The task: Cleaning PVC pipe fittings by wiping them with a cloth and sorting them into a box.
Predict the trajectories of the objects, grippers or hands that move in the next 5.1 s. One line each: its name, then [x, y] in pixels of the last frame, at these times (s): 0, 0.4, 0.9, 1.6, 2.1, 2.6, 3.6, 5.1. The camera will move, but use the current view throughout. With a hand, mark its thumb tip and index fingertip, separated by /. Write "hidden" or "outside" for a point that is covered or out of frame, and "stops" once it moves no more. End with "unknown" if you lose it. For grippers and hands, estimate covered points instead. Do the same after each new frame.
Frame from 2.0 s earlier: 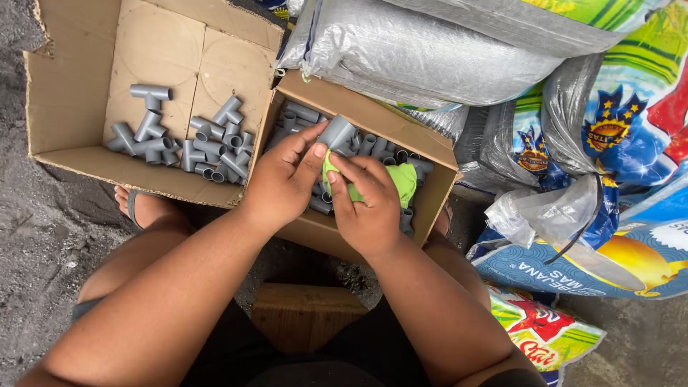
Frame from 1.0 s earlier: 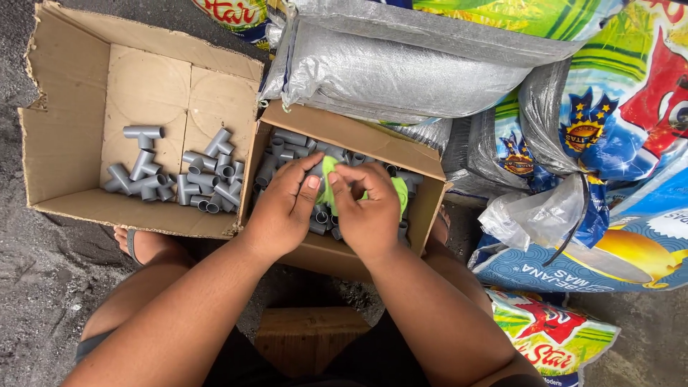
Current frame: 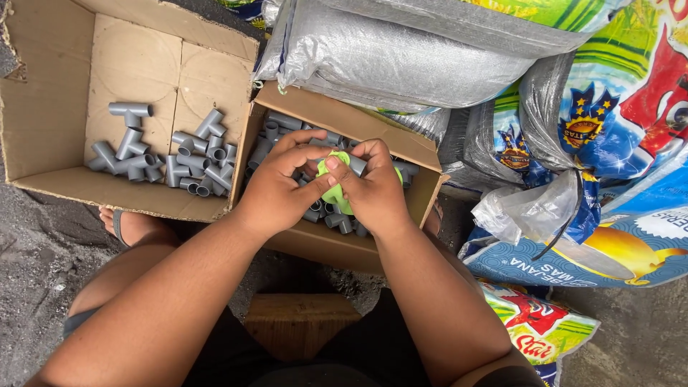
green cloth: [338, 183] [326, 175] [337, 186] [338, 186] [337, 168] [329, 164] [342, 176] [337, 178]
gray PVC tee fitting: [353, 166] [335, 145] [343, 153] [339, 157] [351, 148] [349, 154] [351, 178] [308, 149]
left hand: [334, 175]/[331, 151] [296, 146]/[294, 140] [323, 158]/[327, 151] [324, 163]/[331, 167] [319, 157]/[321, 166] [326, 172]/[328, 180] [330, 158]/[343, 145] [328, 167]/[322, 144]
right hand: [336, 162]/[354, 158] [349, 146]/[358, 138] [349, 153]/[356, 142] [358, 149]/[350, 132] [351, 155]/[356, 131] [341, 170]/[353, 128] [359, 148]/[340, 139] [342, 147]/[337, 156]

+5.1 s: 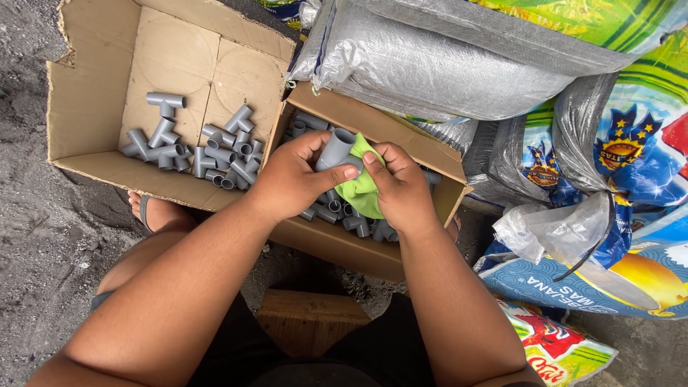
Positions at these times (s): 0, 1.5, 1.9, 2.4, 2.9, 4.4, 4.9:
green cloth: [362, 183] [380, 189] [375, 182] [402, 191] [399, 189] [396, 202] [371, 198]
gray PVC tee fitting: [338, 153] [350, 153] [341, 147] [352, 157] [339, 168] [346, 182] [351, 181]
left hand: [356, 171]/[351, 149] [351, 155]/[353, 143] [353, 156]/[339, 127] [352, 165]/[352, 144] [353, 175]/[351, 145] [358, 186]/[347, 193] [358, 174]/[356, 166]
right hand: [370, 153]/[364, 161] [365, 165]/[369, 149] [395, 159]/[387, 142] [350, 173]/[347, 151] [356, 173]/[354, 152] [355, 220]/[353, 182] [367, 180]/[368, 166]

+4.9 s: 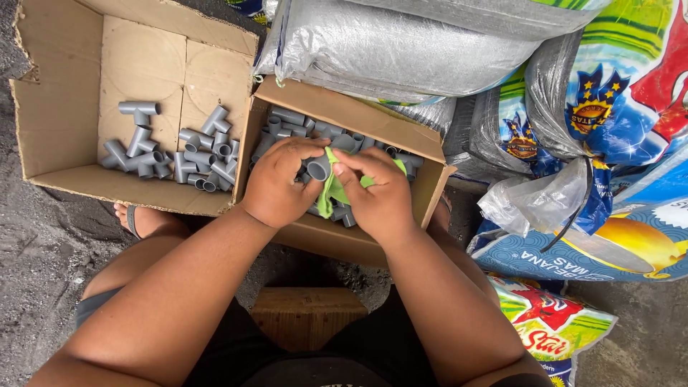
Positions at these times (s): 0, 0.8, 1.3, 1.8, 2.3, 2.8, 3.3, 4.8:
green cloth: [342, 183] [341, 176] [343, 176] [344, 174] [343, 175] [338, 165] [352, 168] [356, 185]
gray PVC tee fitting: [319, 168] [321, 135] [322, 144] [315, 156] [313, 144] [316, 163] [324, 166] [272, 151]
left hand: [327, 160]/[323, 152] [305, 137]/[317, 128] [323, 161]/[314, 119] [326, 161]/[324, 136] [313, 149]/[301, 138] [306, 137]/[322, 146] [323, 140]/[335, 167] [269, 160]/[262, 140]
right hand: [336, 165]/[335, 151] [316, 174]/[324, 133] [342, 154]/[338, 123] [336, 158]/[332, 143] [328, 158]/[320, 138] [345, 157]/[338, 133] [340, 168]/[337, 139] [262, 173]/[267, 184]

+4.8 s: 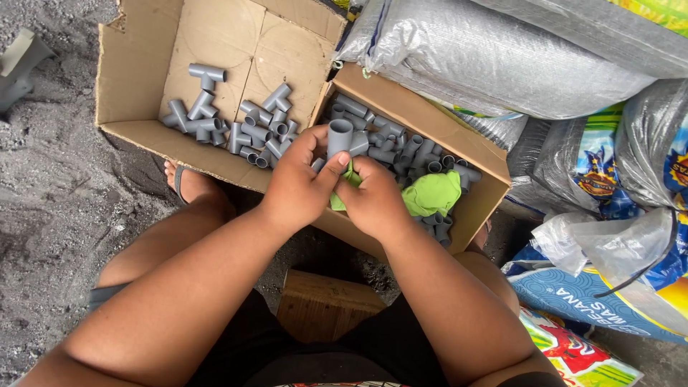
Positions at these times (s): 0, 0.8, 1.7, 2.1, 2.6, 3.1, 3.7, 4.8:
green cloth: [425, 193] [376, 163] [489, 195] [525, 216] [527, 210] [507, 208] [489, 209] [466, 213]
gray PVC tee fitting: [344, 142] [253, 123] [257, 116] stops
gray PVC elbow fitting: hidden hidden hidden hidden hidden hidden [381, 154] [398, 154]
left hand: [347, 152]/[342, 131] [260, 122]/[247, 125] [373, 183]/[372, 164] [375, 183]/[390, 153] [377, 179]/[375, 157] [392, 197]/[382, 166] [389, 163]/[376, 146] [409, 175]/[400, 141]
right hand: [333, 164]/[333, 175] [376, 138]/[368, 144] [537, 161]/[515, 148] [615, 189]/[593, 176] [581, 184]/[556, 169] [557, 178]/[538, 164] [544, 168]/[506, 158] [406, 201]/[436, 154]

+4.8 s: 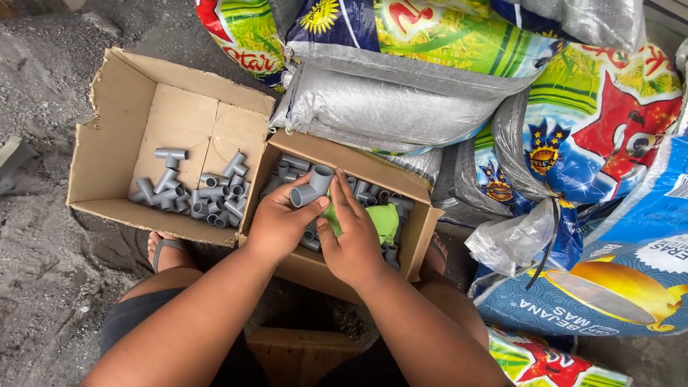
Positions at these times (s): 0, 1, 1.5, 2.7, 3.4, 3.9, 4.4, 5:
green cloth: [371, 221] [355, 206] [358, 206] [325, 184] [343, 200] [329, 192] [335, 196] [336, 202]
gray PVC elbow fitting: [314, 186] [305, 163] [306, 162] [304, 156] [307, 160] [313, 164] [319, 173] [312, 175]
left hand: [325, 201]/[315, 176] [313, 173]/[310, 165] [311, 166]/[314, 160] [303, 159]/[306, 149] [302, 167]/[313, 164] [307, 164]/[316, 165] [320, 174]/[324, 167] [322, 183]/[316, 175]
right hand: [323, 221]/[335, 178] [303, 220]/[319, 162] [303, 221]/[320, 162] [313, 198]/[326, 146] [306, 210]/[316, 155] [326, 188]/[345, 149] [344, 169]/[335, 179] [338, 177]/[333, 168]

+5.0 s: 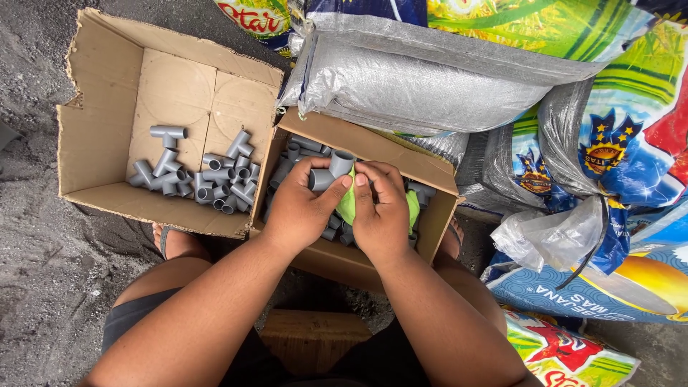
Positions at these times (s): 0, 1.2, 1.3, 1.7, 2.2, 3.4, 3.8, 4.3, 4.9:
green cloth: [360, 204] [376, 207] [375, 206] [370, 207] [366, 188] [384, 204] [386, 217] [375, 221] [366, 216]
gray PVC elbow fitting: [332, 172] [321, 174] [327, 169] [315, 154] [330, 166] [344, 177] [320, 176] [309, 180] [297, 178]
left hand: [344, 183]/[336, 171] [323, 169]/[309, 164] [327, 181]/[318, 168] [313, 161]/[302, 143] [335, 180]/[325, 149] [349, 186]/[339, 160] [325, 186]/[315, 160] [318, 189]/[304, 164] [305, 187]/[296, 152]
right hand: [363, 176]/[356, 164] [337, 193]/[340, 175] [342, 187]/[348, 170] [355, 188]/[346, 161] [355, 183]/[357, 157] [344, 223]/[358, 161] [326, 243]/[337, 182] [309, 253]/[321, 190] [300, 235]/[309, 163]

